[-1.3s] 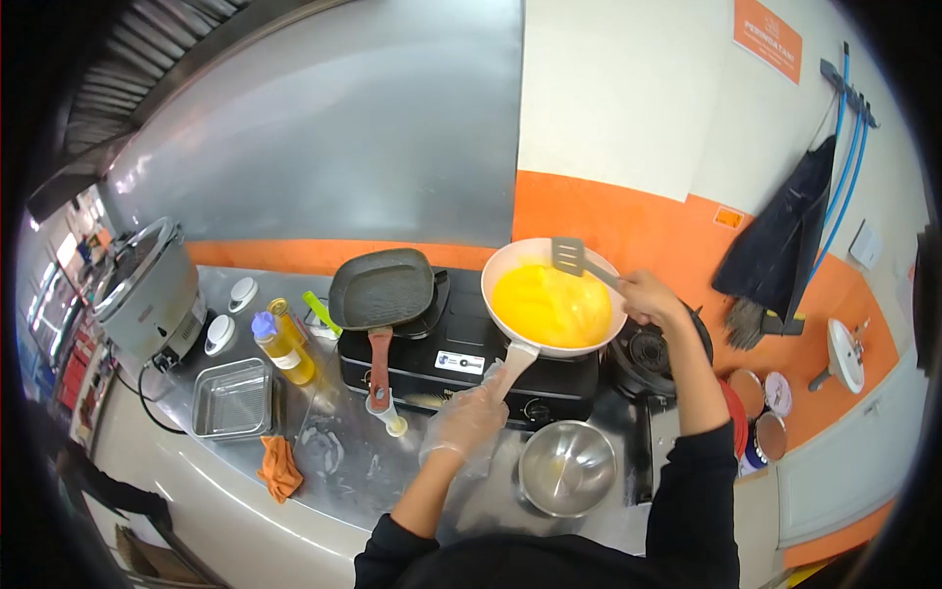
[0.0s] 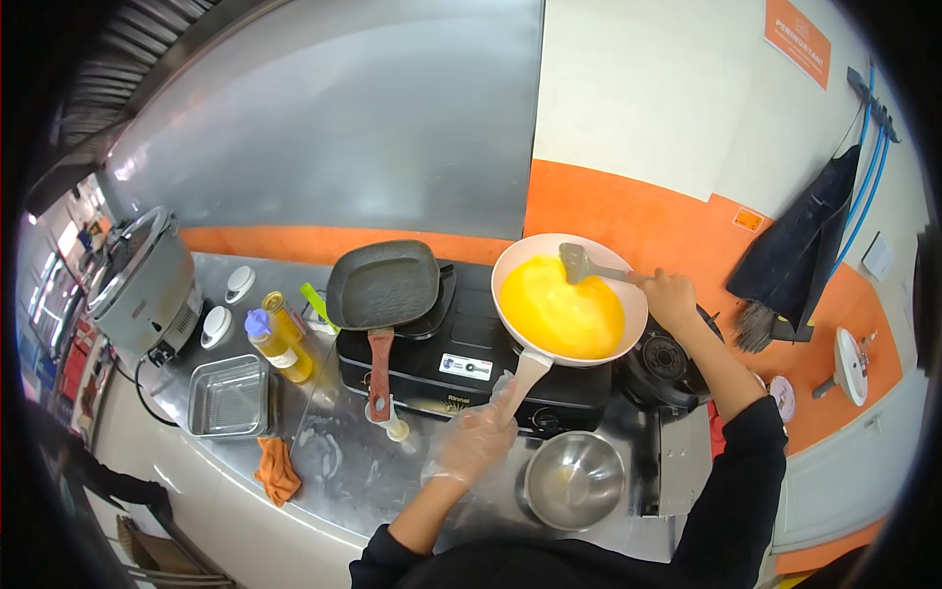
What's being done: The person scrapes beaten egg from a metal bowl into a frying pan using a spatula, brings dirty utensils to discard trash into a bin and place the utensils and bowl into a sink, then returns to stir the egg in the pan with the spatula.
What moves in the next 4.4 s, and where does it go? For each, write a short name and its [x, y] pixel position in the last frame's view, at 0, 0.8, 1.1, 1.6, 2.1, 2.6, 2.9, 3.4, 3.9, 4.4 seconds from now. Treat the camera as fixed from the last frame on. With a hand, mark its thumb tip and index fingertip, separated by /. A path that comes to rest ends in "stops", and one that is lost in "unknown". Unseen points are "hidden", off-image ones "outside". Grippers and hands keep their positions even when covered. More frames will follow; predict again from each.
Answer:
grey slotted spatula: [601, 271] [629, 311] [626, 340] [589, 289] [580, 283] [614, 330] [631, 345] [600, 320] [568, 282] [580, 311]
right hand: [648, 284]/[630, 270] [701, 305]/[688, 298] [682, 329]/[667, 325] [635, 289]/[629, 285] [613, 296]/[608, 292] [657, 335]/[650, 331] [679, 344]/[667, 339] [642, 321]/[632, 314] [598, 297]/[592, 293] [624, 326]/[613, 317]

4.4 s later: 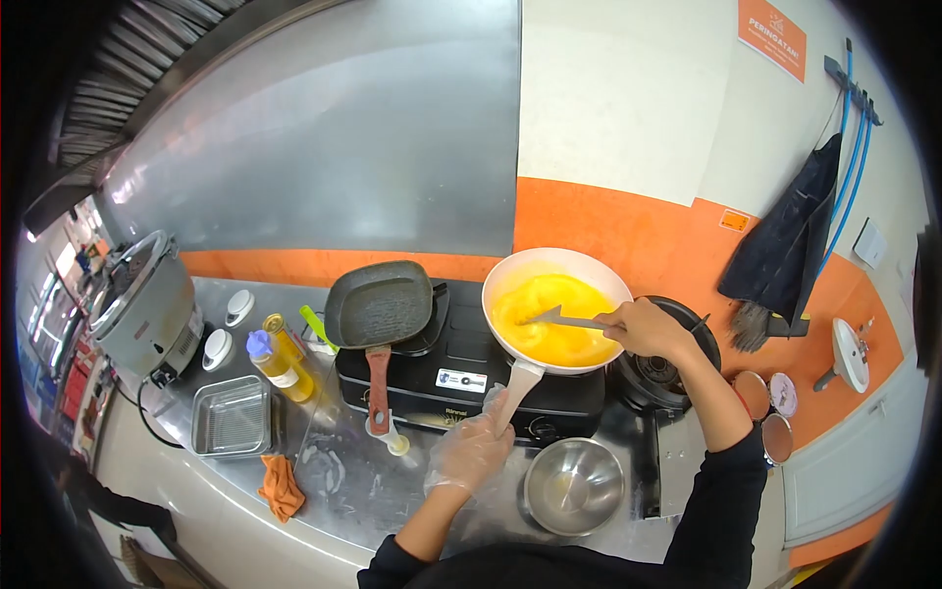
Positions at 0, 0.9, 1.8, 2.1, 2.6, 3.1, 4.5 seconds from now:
grey slotted spatula: [567, 320] [599, 342] [569, 303] [590, 325] [614, 346] [603, 304] [620, 333]
right hand: [610, 332]/[599, 324] [645, 347]/[632, 335] [600, 313]/[591, 308] [627, 325]/[617, 321] [655, 344]/[642, 343] [644, 308]/[638, 308] [662, 331]/[653, 330]

